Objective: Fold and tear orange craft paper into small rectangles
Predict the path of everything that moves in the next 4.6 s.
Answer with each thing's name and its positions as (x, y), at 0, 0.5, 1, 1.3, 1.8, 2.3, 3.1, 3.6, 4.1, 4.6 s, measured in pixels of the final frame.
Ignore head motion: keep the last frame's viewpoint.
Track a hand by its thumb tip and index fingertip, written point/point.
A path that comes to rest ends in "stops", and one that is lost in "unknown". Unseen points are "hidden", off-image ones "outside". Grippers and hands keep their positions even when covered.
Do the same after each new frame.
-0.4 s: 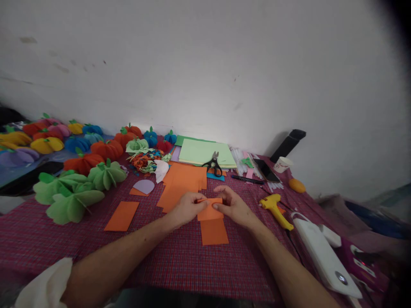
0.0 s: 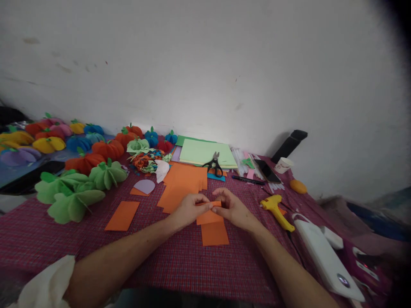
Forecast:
folded orange paper piece: (209, 215) (210, 213) (211, 210) (212, 210) (212, 213) (211, 207) (213, 221) (228, 204) (207, 217) (211, 218)
left hand: (211, 204)/(210, 210) (211, 202)/(210, 208) (208, 195)/(209, 208) (210, 198)/(206, 211) (210, 201)/(201, 213) (208, 198)/(203, 210) (210, 207)/(205, 217) (202, 195)/(201, 203) (210, 205)/(197, 212) (211, 207)/(199, 214)
right hand: (213, 209)/(214, 196) (216, 198)/(219, 207) (217, 199)/(217, 204) (217, 199)/(217, 205) (215, 201)/(216, 207) (230, 187)/(229, 194) (216, 205)/(215, 209) (229, 194)/(231, 199) (220, 198)/(221, 203) (214, 203)/(216, 208)

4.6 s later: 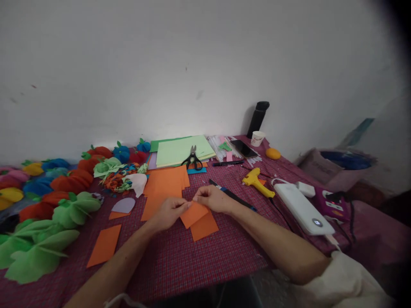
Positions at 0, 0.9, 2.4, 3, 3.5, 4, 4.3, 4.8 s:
folded orange paper piece: (194, 214) (190, 213) (193, 219) (192, 216) (198, 209) (195, 213) (190, 209) (182, 211)
left hand: (191, 204)/(181, 215) (189, 204)/(185, 215) (191, 207)/(191, 214) (189, 207)/(191, 210) (182, 197)/(186, 204) (189, 205)/(189, 214) (187, 203)/(183, 215) (182, 209)/(177, 220)
right hand: (193, 199)/(197, 203) (200, 191)/(202, 197) (193, 204)/(197, 210) (192, 203)/(194, 207) (199, 196)/(201, 201) (196, 201)/(198, 206) (200, 193)/(200, 199) (191, 206)/(196, 209)

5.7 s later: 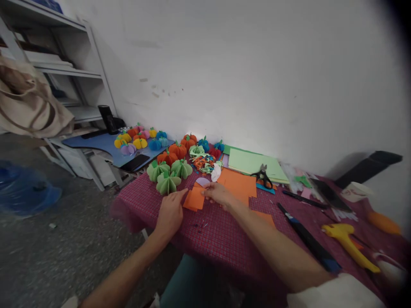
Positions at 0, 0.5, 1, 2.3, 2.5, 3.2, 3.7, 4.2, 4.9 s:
orange paper rectangle: (265, 219) (265, 219) (265, 219) (265, 219) (269, 232) (287, 210) (265, 198) (273, 205) (283, 211)
left hand: (179, 203)/(188, 190) (186, 209)/(196, 203) (188, 211)/(196, 206) (207, 223)/(202, 209) (231, 225)/(233, 216) (257, 188)/(257, 201) (266, 198)/(267, 201) (273, 204)/(272, 206) (271, 204)/(278, 206)
right hand: (201, 193)/(203, 189) (198, 196)/(199, 192) (199, 197)/(200, 193) (268, 230)/(259, 219) (277, 252)/(270, 235) (288, 214)/(284, 213) (272, 231)/(270, 235) (280, 208)/(276, 211) (288, 211)/(285, 209)

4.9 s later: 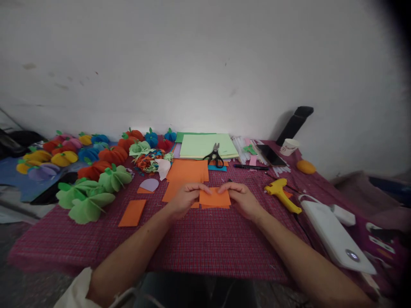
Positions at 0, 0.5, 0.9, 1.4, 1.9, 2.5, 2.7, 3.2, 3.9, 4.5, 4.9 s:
orange paper rectangle: (215, 198) (216, 201) (215, 200) (214, 199) (210, 202) (208, 203) (209, 202) (209, 201) (212, 206) (216, 203) (218, 196)
left hand: (205, 194)/(211, 193) (204, 196)/(210, 199) (203, 196)/(210, 200) (201, 196)/(209, 202) (212, 194)/(208, 202) (208, 192)/(203, 202) (208, 191)/(205, 201) (208, 191)/(206, 201) (211, 196)/(211, 203) (210, 192)/(205, 203) (214, 201)/(213, 211)
right hand: (224, 193)/(220, 193) (225, 195)/(222, 195) (227, 196)/(222, 196) (221, 197)/(220, 192) (216, 201)/(214, 187) (214, 201)/(213, 188) (214, 201)/(212, 187) (215, 200)/(213, 186) (216, 195)/(217, 200) (220, 193)/(221, 197) (224, 187)/(225, 193)

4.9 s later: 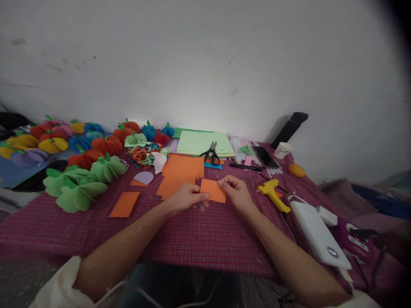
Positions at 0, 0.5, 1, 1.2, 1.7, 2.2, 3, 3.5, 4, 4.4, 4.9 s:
folded orange paper piece: (125, 204) (125, 204) (125, 204) (125, 204) (125, 204) (125, 204) (125, 204) (125, 204) (125, 204) (125, 202) (115, 201)
orange paper rectangle: (213, 191) (208, 198) (206, 203) (206, 205) (198, 189) (206, 203) (203, 200) (211, 199) (209, 198) (208, 203) (207, 205)
left hand: (210, 195)/(207, 205) (207, 187)/(206, 193) (206, 191)/(207, 197) (207, 192)/(208, 199) (195, 179)/(194, 186) (207, 193)/(207, 196) (203, 190)/(205, 196) (203, 191)/(201, 200) (128, 217)/(124, 197) (121, 212)/(123, 205) (103, 210)/(109, 207)
right hand: (220, 182)/(220, 188) (215, 188)/(216, 192) (212, 195)/(212, 199) (213, 194)/(214, 201) (226, 179)/(225, 186) (211, 194)/(213, 200) (217, 185)/(212, 185) (216, 188)/(217, 194) (213, 189)/(213, 194) (210, 193)/(212, 199) (210, 194)/(212, 201)

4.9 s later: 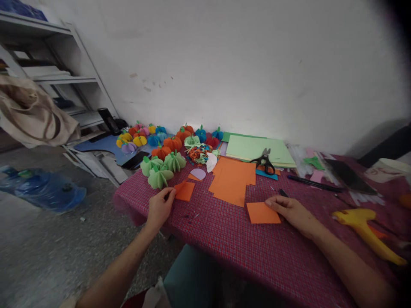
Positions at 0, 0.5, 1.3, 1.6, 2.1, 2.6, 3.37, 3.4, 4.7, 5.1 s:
folded orange paper piece: (180, 187) (180, 193) (206, 192) (214, 192) (215, 195) (215, 195) hidden hidden hidden hidden
orange paper rectangle: (263, 213) (252, 219) (216, 203) (217, 204) (217, 204) (217, 203) (215, 216) (216, 217) (214, 213) (216, 210)
folded orange paper piece: hidden (181, 190) (181, 190) (181, 190) (181, 190) (181, 190) (181, 190) (181, 190) (194, 193) (215, 195)
left hand: (175, 192)/(177, 191) (168, 197)/(171, 191) (191, 195)/(193, 183) (205, 192)/(209, 194) (206, 200)/(212, 196) (207, 203)/(213, 199) (211, 206)/(217, 211) (210, 207)/(216, 212) (185, 191)/(189, 191) (207, 190)/(209, 195)
right hand: (268, 202)/(268, 210) (256, 206)/(255, 212) (226, 195)/(224, 197) (227, 197)/(225, 199) (227, 195)/(225, 196) (227, 197)/(226, 196) (219, 206)/(219, 207) (219, 206)/(219, 208) (224, 204)/(222, 205) (227, 203)/(225, 204)

